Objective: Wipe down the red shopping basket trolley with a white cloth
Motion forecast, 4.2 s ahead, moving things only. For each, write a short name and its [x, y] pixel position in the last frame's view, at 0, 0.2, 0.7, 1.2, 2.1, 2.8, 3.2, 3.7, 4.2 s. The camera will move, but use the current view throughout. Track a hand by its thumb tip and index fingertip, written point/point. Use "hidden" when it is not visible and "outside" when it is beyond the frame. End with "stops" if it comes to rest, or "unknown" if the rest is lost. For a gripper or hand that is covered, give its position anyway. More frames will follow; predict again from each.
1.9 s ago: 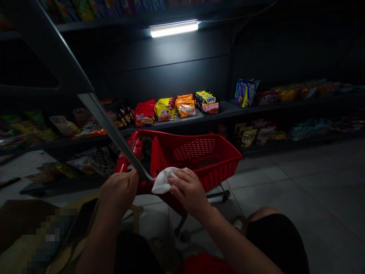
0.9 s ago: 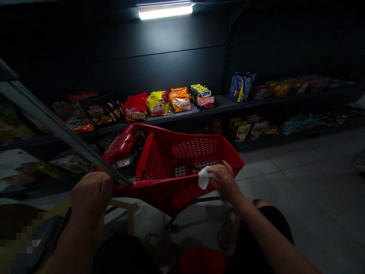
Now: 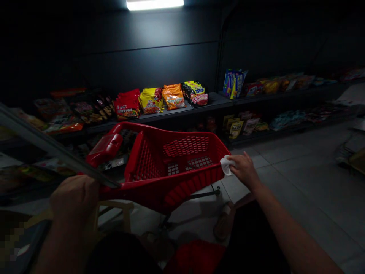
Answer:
red shopping basket trolley: [169, 167] [170, 166] [172, 160] [168, 162] [171, 160] [177, 159] [176, 159] [173, 158] [171, 157]
white cloth: [227, 164] [214, 168] [127, 188] [218, 163] [164, 188] [161, 205] [160, 189] [165, 185] [225, 162]
left hand: [94, 182]/[93, 191] [94, 178]/[97, 188] [91, 175]/[97, 186] [96, 176]/[102, 182] [111, 168]/[111, 180] [119, 168]/[120, 179] [119, 167]/[120, 178] [120, 165]/[121, 177] [114, 167]/[115, 174]
right hand: [230, 166]/[225, 160] [218, 168]/[212, 163] [135, 185]/[129, 181] [222, 165]/[218, 161] [167, 188]/[164, 182] [162, 199]/[159, 200] [166, 191]/[161, 186] [174, 188]/[169, 179] [224, 166]/[225, 160]

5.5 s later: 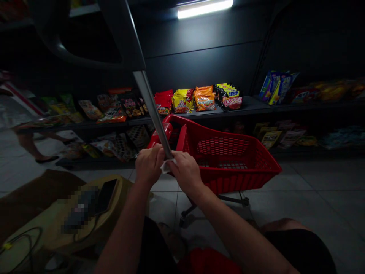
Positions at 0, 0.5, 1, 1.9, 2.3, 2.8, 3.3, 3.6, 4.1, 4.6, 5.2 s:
red shopping basket trolley: [216, 158] [210, 159] [201, 157] [200, 158] [193, 161] [199, 156] [194, 155] [197, 154] [194, 164] [194, 164] [197, 168]
white cloth: [167, 164] [169, 166] [240, 168] [192, 174] [232, 174] [213, 168] [223, 182] [198, 193] [211, 191] [208, 194] [256, 180]
left hand: [159, 149]/[160, 155] [159, 150]/[164, 152] [150, 145]/[149, 147] [179, 162]/[174, 166] [179, 169]/[174, 168] [193, 166]/[190, 163] [188, 165]/[183, 167] [192, 171]/[194, 162] [199, 190]/[200, 187] [204, 197]/[197, 181] [198, 185]/[200, 175]
right hand: [173, 164]/[172, 156] [172, 164]/[174, 159] [241, 168]/[239, 168] [198, 179]/[194, 170] [234, 191]/[226, 184] [199, 184]/[198, 172] [230, 173]/[236, 166] [209, 182]/[208, 176] [222, 183]/[225, 183] [217, 211]/[214, 188] [254, 182]/[263, 179]

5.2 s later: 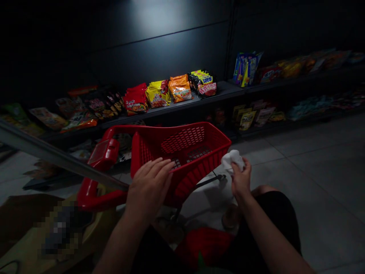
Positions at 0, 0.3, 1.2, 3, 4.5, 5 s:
white cloth: [232, 161] [183, 183] [219, 160] [191, 188] [184, 196] [165, 206]
left hand: [173, 177]/[175, 166] [169, 169]/[162, 172] [171, 167]/[164, 171] stops
right hand: [230, 163]/[239, 158] [186, 183]/[188, 175] [219, 157]/[221, 157] [194, 183]/[198, 183] [186, 190]/[190, 188] [165, 211]/[169, 201]

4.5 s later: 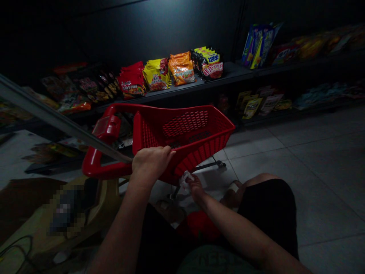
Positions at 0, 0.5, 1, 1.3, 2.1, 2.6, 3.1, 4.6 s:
red shopping basket trolley: [168, 142] [166, 141] [161, 144] [157, 143] [158, 150] [163, 145] [167, 140] [167, 137]
white cloth: [185, 182] [168, 191] [210, 138] [217, 138] [210, 183] [212, 184] [227, 152] hidden
left hand: [174, 152]/[165, 156] [172, 152]/[165, 156] [162, 150]/[156, 155] [152, 149]/[148, 152] [124, 161]/[121, 165] [158, 155]/[157, 157] [165, 156]/[163, 160] [162, 151]/[163, 155]
right hand: [188, 176]/[192, 174] [168, 196]/[171, 187] [215, 141]/[207, 136] [222, 144]/[214, 136] [221, 189]/[209, 180] [219, 183]/[212, 178] [228, 154]/[219, 151] unknown

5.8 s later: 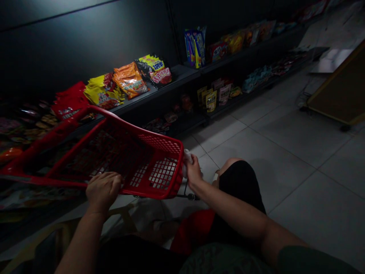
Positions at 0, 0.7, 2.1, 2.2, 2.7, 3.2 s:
red shopping basket trolley: [120, 158] [116, 163] [140, 173] [141, 171] [148, 173] [144, 174]
white cloth: [188, 158] [180, 178] [158, 197] [160, 212] [157, 140] [165, 222]
left hand: [117, 178]/[122, 183] [115, 183]/[119, 186] [104, 180]/[91, 171] [111, 179]/[97, 171] [112, 184]/[106, 177] [106, 194]/[108, 183]
right hand: [186, 162]/[189, 158] [177, 185]/[179, 179] [171, 194]/[154, 199] [175, 198]/[155, 205] [161, 139]/[156, 138] [148, 230]/[147, 222]

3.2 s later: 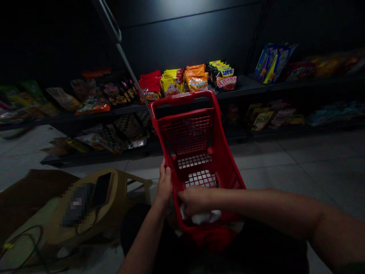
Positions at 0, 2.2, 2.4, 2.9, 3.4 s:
white cloth: [202, 216] [176, 150] [164, 132] [195, 112] [176, 118]
left hand: [166, 166]/[165, 158] [173, 164]/[159, 154] [173, 165]/[162, 149] [172, 168]/[162, 151] [170, 170]/[161, 153]
right hand: [186, 214]/[185, 206] [179, 149]/[177, 145] [169, 136]/[163, 135] [197, 111]/[196, 111] [182, 122]/[176, 117]

